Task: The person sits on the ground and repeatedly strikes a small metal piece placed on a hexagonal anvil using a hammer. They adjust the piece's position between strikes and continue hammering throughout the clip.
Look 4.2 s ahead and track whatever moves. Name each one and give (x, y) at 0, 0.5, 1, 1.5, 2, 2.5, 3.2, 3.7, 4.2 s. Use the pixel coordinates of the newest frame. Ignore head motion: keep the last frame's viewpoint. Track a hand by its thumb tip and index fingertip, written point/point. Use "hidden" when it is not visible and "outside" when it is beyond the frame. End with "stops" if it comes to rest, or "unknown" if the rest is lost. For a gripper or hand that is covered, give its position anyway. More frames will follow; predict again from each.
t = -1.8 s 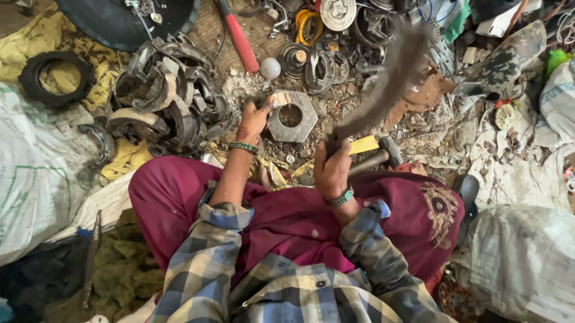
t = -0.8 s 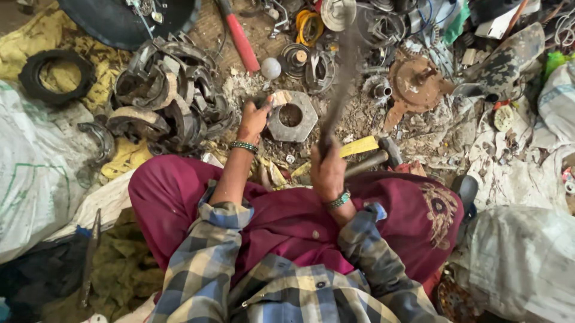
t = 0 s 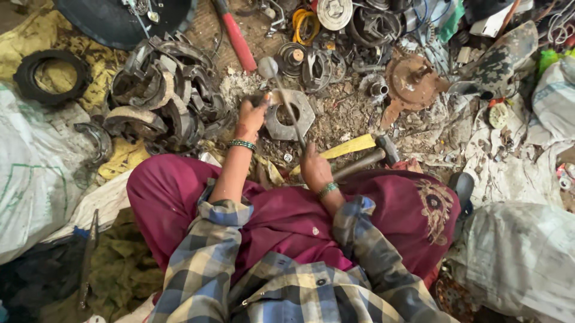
curved metal cleaver: (288, 106) (299, 103) (335, 90) (389, 111) (402, 132) (390, 95) (296, 103) (338, 89) (361, 78)
right hand: (305, 152)/(311, 150) (302, 152)/(313, 146) (311, 142)/(321, 134) (318, 143)/(325, 137) (323, 143)/(327, 139) (321, 144)/(330, 140) (303, 147)/(310, 141) (312, 139)/(322, 133) (316, 136)/(326, 129)

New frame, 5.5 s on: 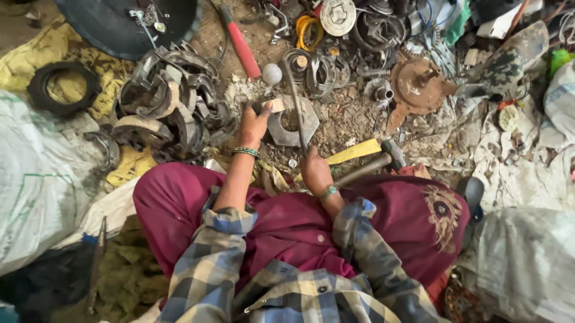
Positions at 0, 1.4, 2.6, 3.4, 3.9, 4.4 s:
curved metal cleaver: (297, 108) (305, 123) (311, 128) (311, 138) (310, 133) (313, 132)
curved metal brake shoe: (271, 106) (287, 121) (277, 126) (276, 128) stops
left hand: (270, 100)/(258, 94) (276, 142)/(271, 120) (275, 145)/(268, 136) (277, 147)/(268, 145) (281, 143)/(270, 145) (283, 146)/(270, 140)
right hand: (299, 153)/(309, 142) (302, 165)/(313, 160) (304, 168)/(313, 162) (298, 176)/(313, 166) (299, 175)/(311, 163) (301, 166)/(307, 162)

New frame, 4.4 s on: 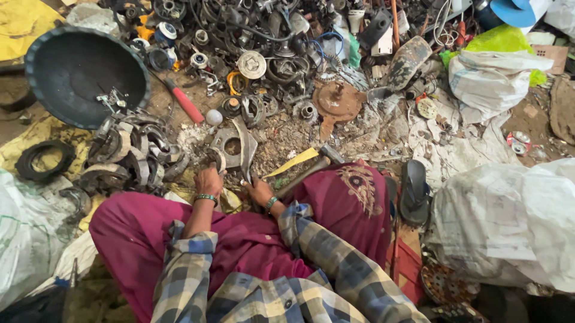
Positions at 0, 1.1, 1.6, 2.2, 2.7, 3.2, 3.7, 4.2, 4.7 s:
curved metal cleaver: (245, 151) (244, 149) (221, 152) (228, 141) (229, 134) (235, 127) (233, 126) (236, 143) (239, 147)
left hand: (226, 171)/(215, 168) (227, 175)/(218, 179) (221, 178)/(222, 181) (223, 180)/(224, 180) (222, 177)/(224, 179) (218, 179)/(222, 180) (217, 177)/(220, 179) (222, 170)/(216, 165) (199, 152)/(207, 165)
right hand: (241, 181)/(249, 179) (242, 184)/(247, 176) (241, 191)/(253, 176) (243, 185)/(249, 175) (245, 180)/(252, 172) (249, 178)/(256, 172) (246, 175)/(251, 166) (250, 185)/(257, 178) (249, 188)/(256, 176)

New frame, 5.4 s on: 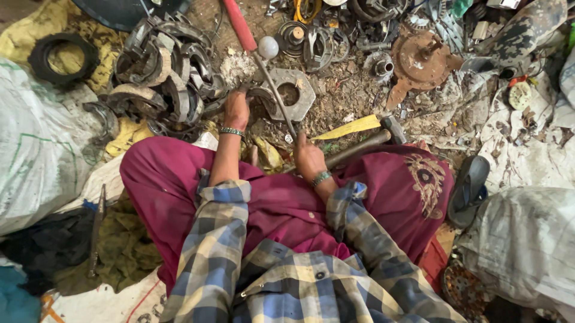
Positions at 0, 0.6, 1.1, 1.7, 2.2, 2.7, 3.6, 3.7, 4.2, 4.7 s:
curved metal cleaver: (276, 95) (286, 77) (299, 75) (286, 93) (280, 95) (282, 96) (314, 85) (314, 80) (307, 86) (305, 88)
curved metal brake shoe: (261, 93) (264, 93) (263, 93) (263, 93) (263, 93) (262, 92) (274, 74) (273, 73) (278, 78) (279, 79)
left hand: (244, 95)/(249, 86) (247, 86)/(253, 92) (247, 96)/(250, 87) (251, 97)/(251, 86) (250, 95)/(251, 87) (247, 84)/(252, 85) (265, 86)/(256, 74) (269, 85)/(257, 73) (271, 94)/(267, 78) (272, 94)/(269, 77)
right hand: (295, 144)/(303, 131) (297, 140)/(304, 128) (300, 137)/(309, 129) (298, 138)/(304, 129) (301, 141)/(306, 132) (299, 147)/(309, 130) (313, 146)/(322, 130) (314, 141)/(324, 126) (311, 137)/(319, 124) (313, 139)/(320, 129)

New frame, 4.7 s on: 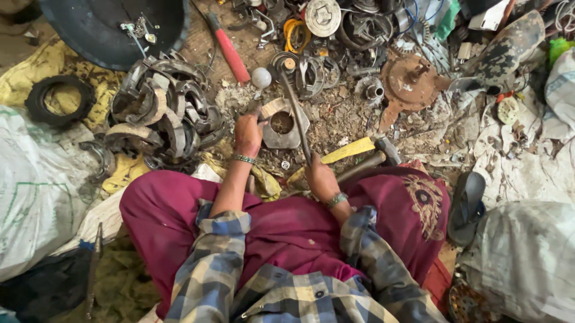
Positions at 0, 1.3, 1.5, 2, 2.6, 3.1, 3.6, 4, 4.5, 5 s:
curved metal cleaver: (296, 115) (347, 76) (303, 102) (333, 93) (302, 103) (329, 90) (389, 105) (325, 83) (311, 87) (318, 102)
left hand: (264, 122)/(260, 106) (259, 117)/(261, 114) (259, 116)/(262, 110) (264, 122)/(262, 115) (262, 120)/(260, 119) (264, 121)/(261, 122) (262, 116)/(263, 115) (266, 115)/(265, 109) (269, 118)/(268, 116) (262, 107)/(263, 111)
right hand: (307, 164)/(313, 154) (323, 148)/(334, 137) (310, 152)/(315, 147) (314, 148)/(322, 142) (305, 152)/(313, 148) (315, 146)/(324, 136) (325, 143)/(331, 136) (317, 149)/(328, 139) stops

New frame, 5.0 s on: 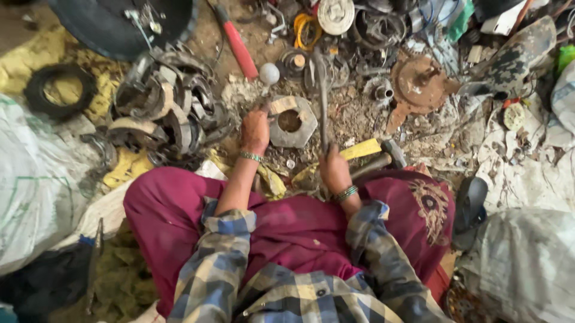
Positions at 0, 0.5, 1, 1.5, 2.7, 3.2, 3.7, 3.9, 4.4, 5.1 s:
curved metal cleaver: (323, 100) (297, 109) (300, 110) (335, 100) (306, 110) (296, 109) (304, 104) (298, 108) stops
left hand: (266, 103)/(267, 107) (261, 111)/(264, 100) (267, 107)/(271, 103) (270, 106)/(268, 112) (270, 107)/(269, 109) (270, 107)/(264, 110) (269, 113)/(271, 104) (271, 109)/(271, 104) (279, 119)/(279, 97) (276, 137)/(277, 110)
right hand: (319, 150)/(330, 141) (306, 157)/(315, 150) (311, 155)/(318, 151) (320, 148)/(328, 144) (316, 153)/(323, 150) (309, 155)/(318, 152) (314, 150)/(322, 147) (312, 162)/(321, 156) (312, 159)/(317, 155) (313, 157)/(317, 154)

